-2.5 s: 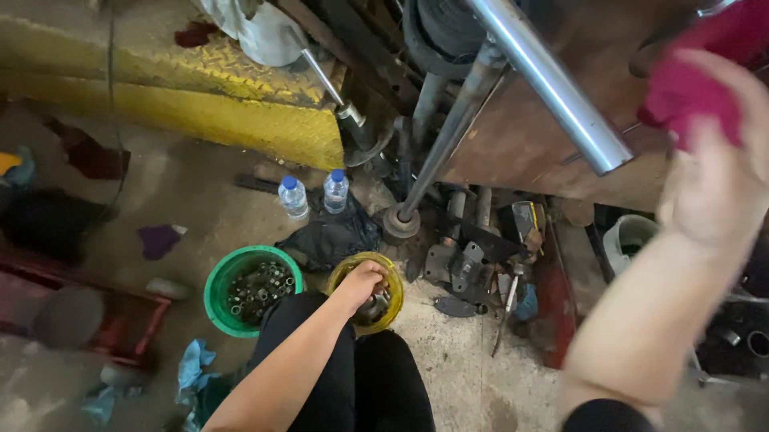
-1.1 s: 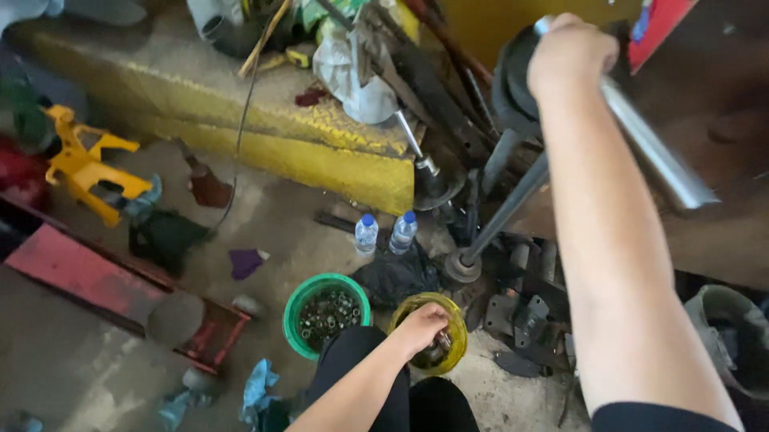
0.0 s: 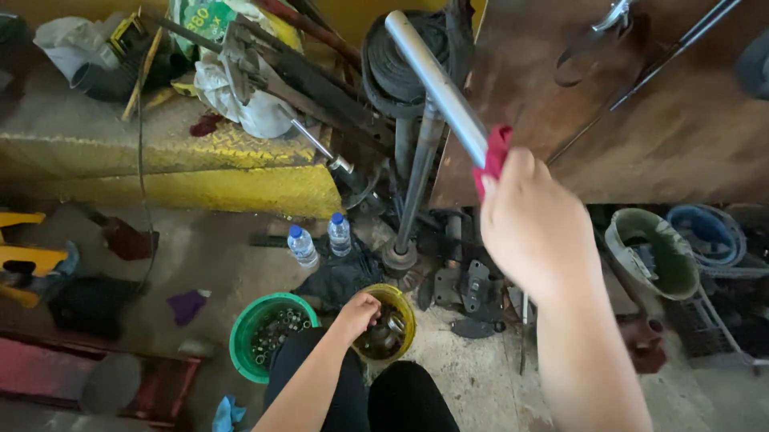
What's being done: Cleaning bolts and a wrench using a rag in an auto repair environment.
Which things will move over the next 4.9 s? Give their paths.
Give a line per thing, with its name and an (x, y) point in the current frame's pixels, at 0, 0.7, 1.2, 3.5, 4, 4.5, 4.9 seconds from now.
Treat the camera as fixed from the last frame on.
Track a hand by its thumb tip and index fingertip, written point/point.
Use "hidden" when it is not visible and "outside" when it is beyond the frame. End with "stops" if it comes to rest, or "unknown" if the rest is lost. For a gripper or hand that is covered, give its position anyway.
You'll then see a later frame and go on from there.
red rag: (495, 156) (481, 186) (471, 139) (583, 134) (573, 232) (464, 339) (402, 295)
left hand: (374, 306)/(378, 308) (369, 215)/(372, 212) (421, 27)/(431, 23) unknown
right hand: (480, 183)/(510, 187) (471, 141)/(492, 187) (462, 150)/(494, 158) (633, 121)/(631, 121) (595, 257)/(587, 229) (479, 332)/(467, 325) (401, 317)/(406, 297)

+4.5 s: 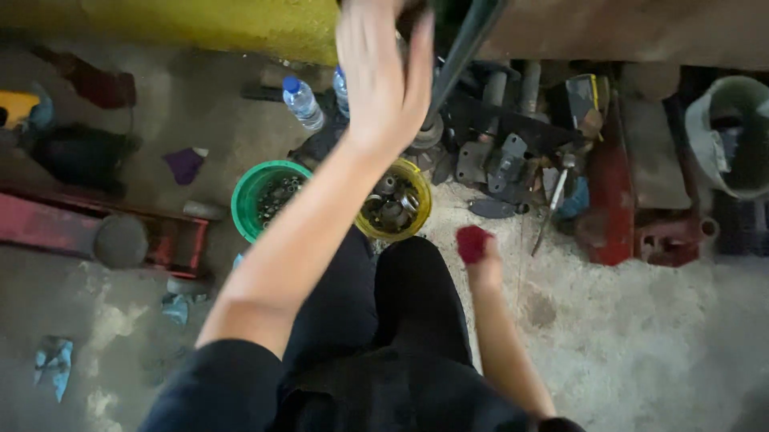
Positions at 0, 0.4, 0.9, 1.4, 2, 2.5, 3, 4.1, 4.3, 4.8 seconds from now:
red rag: (472, 244) (412, 194) (414, 184) (419, 223) (457, 220) (355, 167) (405, 179) (425, 208) (379, 195) (375, 211)
left hand: (424, 23)/outside (341, 183)/(340, 182) (339, 187)/(338, 182) (338, 175)/(337, 171) (355, 176)/(347, 181) (350, 177)/(347, 173) (343, 186)/(344, 181) (337, 168)/(332, 165) (324, 163)/(327, 150) (333, 169)/(336, 169)
right hand: (490, 238)/(478, 230) (409, 218)/(416, 197) (415, 187)/(422, 190) (425, 219)/(426, 222) (464, 216)/(462, 205) (359, 167)/(357, 160) (416, 177)/(418, 173) (430, 213)/(432, 208) (383, 206)/(387, 200) (381, 219)/(382, 210)

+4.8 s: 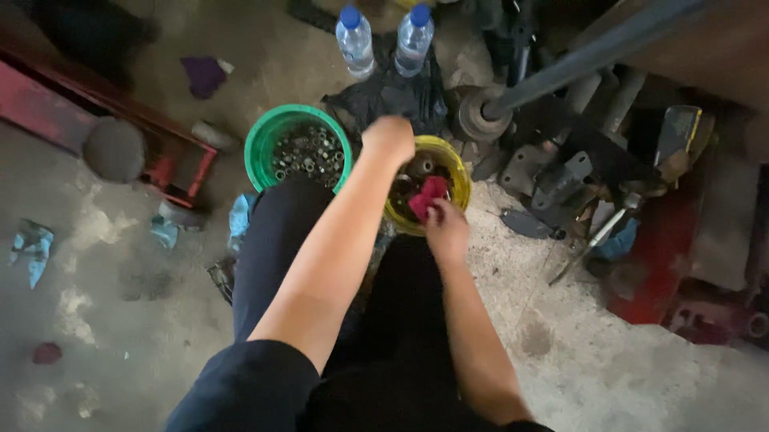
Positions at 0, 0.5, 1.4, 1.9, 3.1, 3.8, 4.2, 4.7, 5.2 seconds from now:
red rag: (428, 198) (451, 221) (452, 226) (450, 241) (455, 215) (459, 230) (521, 235) (457, 250) (457, 262)
grey cylindrical metal part: hidden hidden hidden (427, 209) (429, 187) (419, 193) (410, 179) hidden hidden
left hand: (402, 136)/(403, 136) (424, 197)/(417, 184) (429, 216)/(415, 185) (429, 210)/(405, 179) (432, 207)/(433, 175) (410, 207)/(415, 169) (420, 208)/(396, 149) (395, 241)/(407, 202) (392, 219)/(409, 203)
right hand: (431, 210)/(436, 201) (457, 231)/(462, 225) (458, 237)/(462, 232) (464, 249)/(470, 242) (477, 208)/(472, 195) (472, 262)/(473, 259) (545, 253)/(534, 219) (478, 260)/(466, 241) (472, 278)/(464, 249)

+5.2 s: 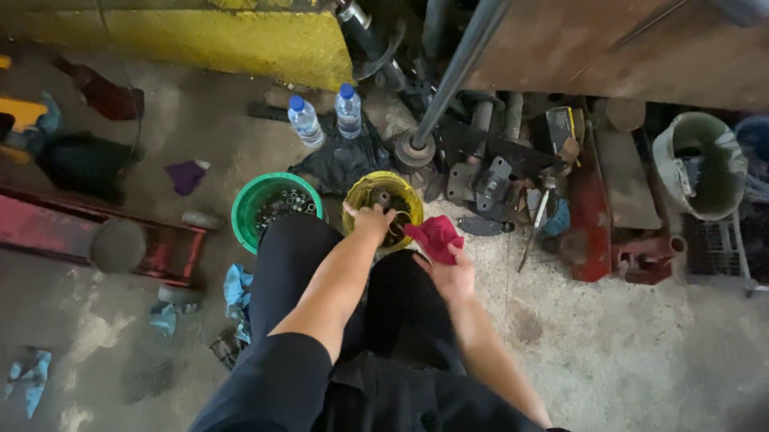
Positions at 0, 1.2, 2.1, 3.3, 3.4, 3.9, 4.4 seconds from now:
red rag: (436, 238) (403, 170) hidden hidden hidden hidden hidden
left hand: (381, 227)/(390, 213) (360, 171)/(371, 161) unknown
right hand: (450, 244)/(439, 228) (428, 155)/(418, 145) unknown

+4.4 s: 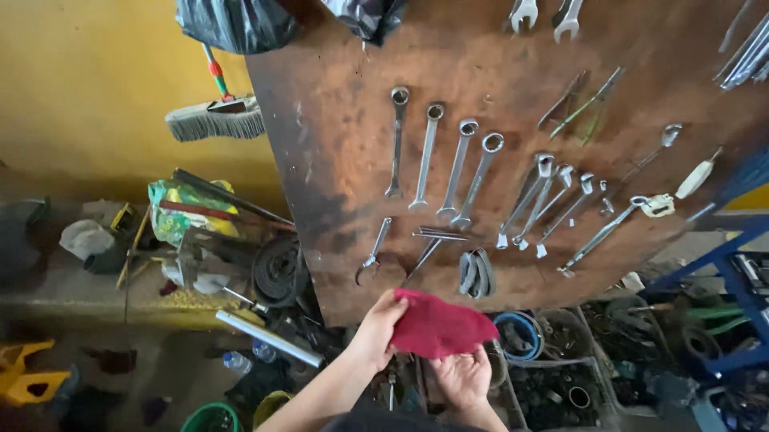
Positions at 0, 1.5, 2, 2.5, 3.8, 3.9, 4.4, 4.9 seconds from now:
red rag: (437, 325) (508, 316) (523, 321) (506, 296) (481, 62) (480, 122) (491, 265) (539, 324)
long silver combination wrench: hidden hidden hidden hidden outside (470, 27) (461, 266) (515, 330)
left hand: (405, 300)/(413, 295) (442, 76)/(443, 74) unknown
right hand: (477, 338)/(459, 320) (525, 309)/(515, 302) (538, 315)/(527, 307) (521, 287)/(509, 283) (501, 47)/(475, 24) (501, 109)/(472, 97) (517, 248)/(493, 240) (551, 308)/(534, 304)

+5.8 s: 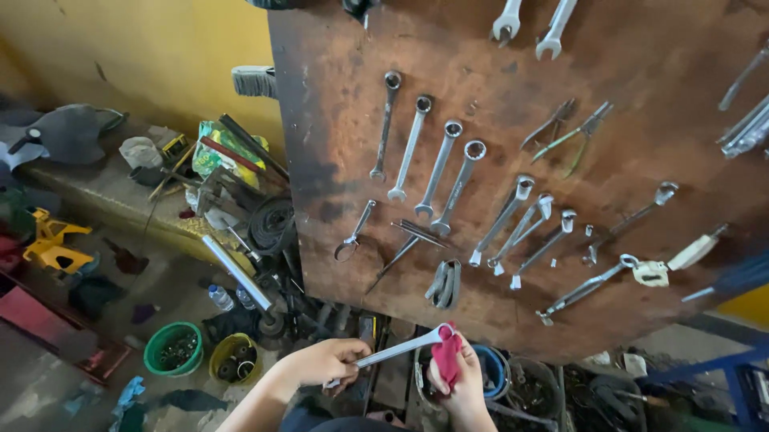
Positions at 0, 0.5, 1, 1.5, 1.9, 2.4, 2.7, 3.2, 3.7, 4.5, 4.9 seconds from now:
red rag: (446, 356) (390, 365) (346, 313) (344, 228) (338, 251) (322, 253) (327, 249) (333, 241) (339, 261) (344, 253) (346, 276)
long silver combination wrench: (390, 353) (334, 325) (304, 265) (311, 235) (278, 224) (268, 207) (267, 199) (293, 238) (279, 227) (297, 241) (295, 248)
left hand: (356, 372)/(368, 367) (289, 307)/(307, 307) (266, 233)/(268, 235) (292, 261)/(303, 254) (233, 218)/(247, 208) (214, 182)/(217, 180) (215, 170)/(231, 171) (270, 253)/(279, 246) (229, 210)/(245, 204) (269, 250)/(279, 243) (260, 243)/(271, 234)
right hand: (454, 348)/(446, 342) (383, 346)/(372, 347) (349, 302)/(338, 298) (359, 222)/(342, 210) (341, 240)/(334, 231) (323, 240)/(315, 241) (327, 233)/(319, 238) (340, 227)/(328, 228) (341, 248)/(331, 246) (352, 237)/(340, 240) (349, 259)/(341, 269)

